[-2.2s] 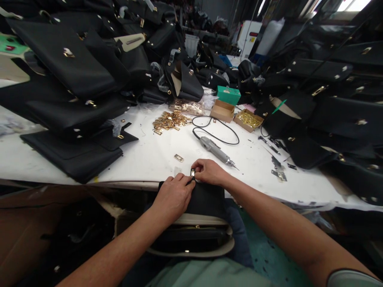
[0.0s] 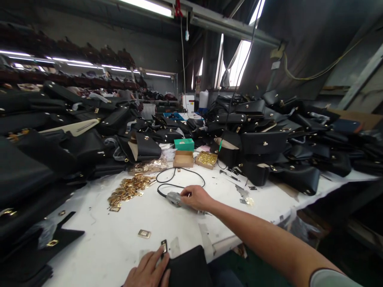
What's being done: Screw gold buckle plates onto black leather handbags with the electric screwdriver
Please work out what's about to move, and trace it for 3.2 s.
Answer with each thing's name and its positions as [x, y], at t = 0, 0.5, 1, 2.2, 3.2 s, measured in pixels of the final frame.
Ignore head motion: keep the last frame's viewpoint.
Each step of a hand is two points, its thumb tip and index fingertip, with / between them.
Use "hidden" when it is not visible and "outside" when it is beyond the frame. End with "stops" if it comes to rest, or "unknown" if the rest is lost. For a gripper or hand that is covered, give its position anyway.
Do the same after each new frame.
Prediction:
gold buckle plate: [179, 170] [178, 171] [179, 178] [166, 254] [163, 246]
right hand: [181, 200]/[179, 198] [177, 175]/[178, 174] [180, 183]/[178, 180] [164, 244]/[163, 248] [168, 239]/[165, 246]

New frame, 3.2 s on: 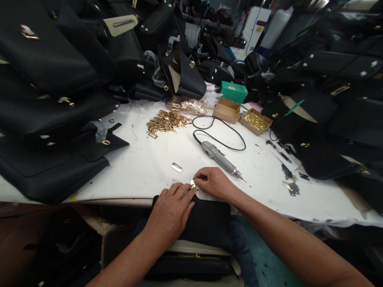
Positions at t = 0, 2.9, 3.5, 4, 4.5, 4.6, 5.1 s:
grey electric screwdriver: [220, 159] [286, 124] [234, 164] [227, 169] [225, 169] [225, 169] [225, 157]
black leather handbag with beige lining: [194, 238] [204, 210] [192, 247] stops
right hand: [197, 181]/[193, 184] [267, 120]/[264, 124] [220, 153]/[219, 156] [214, 157]/[214, 160] [212, 158]/[212, 161] [211, 159]/[211, 162] [205, 153]/[206, 155]

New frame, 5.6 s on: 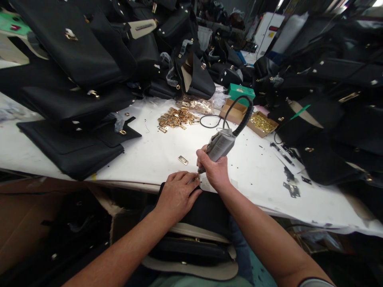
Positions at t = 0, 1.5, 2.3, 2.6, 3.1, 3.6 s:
grey electric screwdriver: [217, 150] [228, 156] [227, 157] [227, 156] [219, 156] [204, 158]
right hand: [198, 151]/[201, 156] [211, 153]/[209, 155] [209, 155]/[208, 156] [209, 155]/[208, 156] [200, 158]/[201, 162] [186, 166]/[193, 171]

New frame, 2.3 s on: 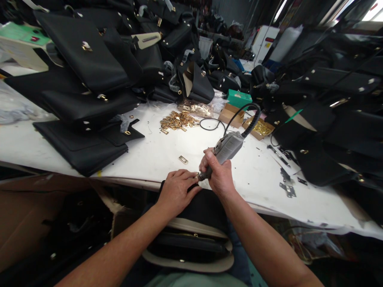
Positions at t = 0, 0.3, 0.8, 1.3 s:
grey electric screwdriver: [223, 154] [223, 154] [216, 154] [203, 155]
right hand: [207, 152]/[206, 154] [206, 152]/[206, 154] [198, 155]/[199, 160] [186, 163]/[192, 168]

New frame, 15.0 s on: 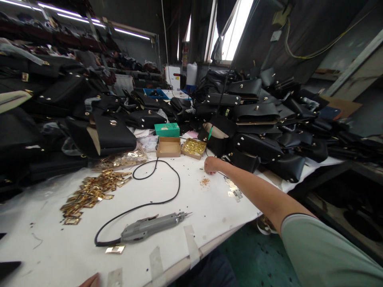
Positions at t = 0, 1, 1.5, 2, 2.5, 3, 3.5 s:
right hand: [209, 174]/[208, 174] [209, 174]/[207, 173] [207, 174]/[208, 172] [190, 217]/[191, 216] [196, 209]/[192, 205] [209, 188]/[206, 188] [205, 190]/[202, 188]

